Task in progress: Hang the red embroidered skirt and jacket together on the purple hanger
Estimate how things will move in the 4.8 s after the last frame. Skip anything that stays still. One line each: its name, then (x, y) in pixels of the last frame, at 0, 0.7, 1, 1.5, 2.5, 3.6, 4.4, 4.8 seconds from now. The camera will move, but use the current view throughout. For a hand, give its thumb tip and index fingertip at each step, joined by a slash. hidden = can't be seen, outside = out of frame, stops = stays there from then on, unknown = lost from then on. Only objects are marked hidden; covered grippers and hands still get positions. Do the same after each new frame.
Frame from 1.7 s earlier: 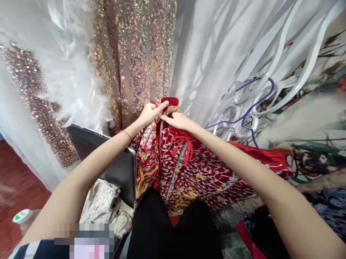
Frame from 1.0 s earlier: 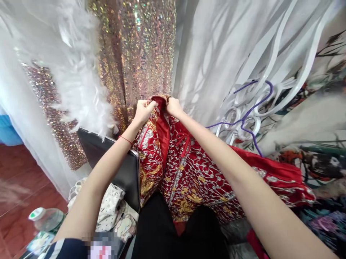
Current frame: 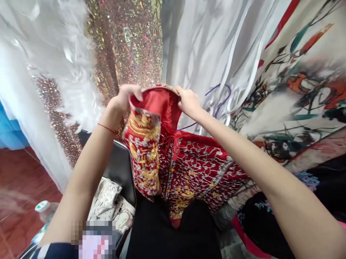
red embroidered jacket: (146, 144) (164, 181) (173, 177) (174, 167) (168, 159) (157, 153) (159, 146) (157, 144)
left hand: (150, 99)/(146, 102) (192, 135)/(183, 137) (211, 123)/(204, 130) (209, 120)/(200, 130) (180, 182)/(183, 176) (145, 129)/(150, 127) (145, 115)/(146, 117) (164, 136)/(159, 132)
right hand: (182, 102)/(174, 95) (222, 131)/(213, 129) (222, 140)/(215, 142) (225, 133)/(225, 141) (223, 132)/(226, 141) (225, 135)/(229, 146) (249, 153)/(243, 154) (246, 152)/(245, 158)

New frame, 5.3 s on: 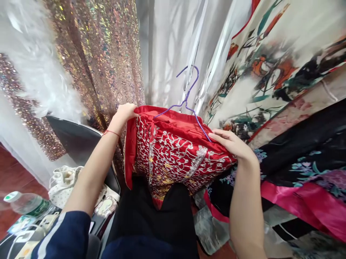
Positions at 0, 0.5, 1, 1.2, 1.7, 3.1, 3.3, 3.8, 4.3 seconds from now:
red embroidered jacket: (131, 137) (128, 138) (130, 138) (137, 145) (147, 137) (170, 144) (172, 145) (181, 142) (172, 141)
left hand: (139, 115)/(137, 111) (122, 102)/(121, 97) (135, 115)/(135, 110) (142, 109)/(144, 101) (213, 134)/(206, 126) (197, 177)/(198, 172) (195, 176)/(196, 172) (180, 144)/(179, 149) (178, 167)/(173, 172)
right hand: (209, 135)/(209, 140) (208, 136)/(208, 140) (209, 135)/(210, 139) (211, 134)/(213, 140) (215, 136)/(215, 143) (212, 164)/(207, 167) (229, 139)/(223, 138) (230, 135)/(238, 149) (211, 142)/(219, 134)

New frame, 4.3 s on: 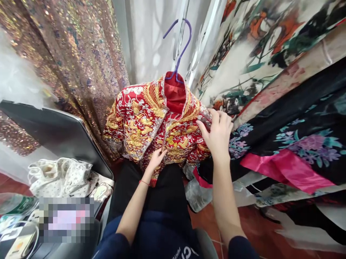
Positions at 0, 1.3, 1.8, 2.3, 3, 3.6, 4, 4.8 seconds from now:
red embroidered jacket: (161, 124) (160, 121) (161, 124) (160, 124) (156, 129) (158, 124) (163, 129) (158, 128)
left hand: (168, 149)/(164, 154) (161, 158)/(158, 159) (159, 165)/(154, 168) unknown
right hand: (200, 120)/(208, 112) (205, 88)/(203, 99) (201, 127)/(213, 116) (217, 113)/(215, 115) (151, 104)/(147, 103) (149, 84)/(144, 87) (167, 115)/(164, 106) (186, 102)/(184, 103)

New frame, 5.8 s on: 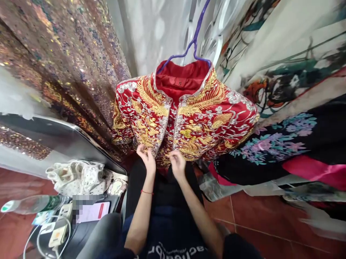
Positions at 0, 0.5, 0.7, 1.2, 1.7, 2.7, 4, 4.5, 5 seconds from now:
red embroidered jacket: (174, 115) (177, 115) (178, 113) stops
left hand: (152, 147)/(144, 144) (158, 158)/(156, 159) (160, 161)/(158, 161) (161, 161)/(162, 161) (155, 161)/(154, 159) (169, 161)/(169, 161) (172, 162)/(170, 159) stops
right hand: (172, 156)/(174, 157) (172, 159)/(172, 162) (174, 158)/(172, 159) (173, 159)/(171, 158) (172, 161)/(170, 161) (170, 165)/(173, 162) (173, 164)/(176, 163) (175, 164)/(177, 164) (175, 161)/(174, 166)

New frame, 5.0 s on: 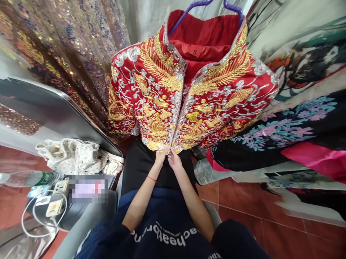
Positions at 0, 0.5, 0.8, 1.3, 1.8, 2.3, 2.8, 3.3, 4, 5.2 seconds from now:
red embroidered jacket: (182, 97) (181, 99) (182, 97) (181, 98) (179, 98) (177, 98) (180, 100) (177, 105) (179, 113) (178, 101)
left hand: (171, 147)/(168, 145) (169, 148)/(166, 145) (168, 149)/(166, 146) (167, 147)/(163, 140) (163, 140)/(160, 141) (166, 133)/(168, 130) (169, 136)/(169, 138) (168, 137)/(168, 130) (173, 141)/(172, 137) (137, 39)/(135, 45)
right hand: (171, 145)/(170, 150) (170, 147)/(170, 151) (167, 148)/(169, 153) (172, 130)/(169, 136) (168, 128)/(165, 135) (170, 114)/(165, 123) (171, 123)/(171, 134) (169, 129)/(168, 130) (184, 78)/(181, 85) (244, 66)/(241, 63)

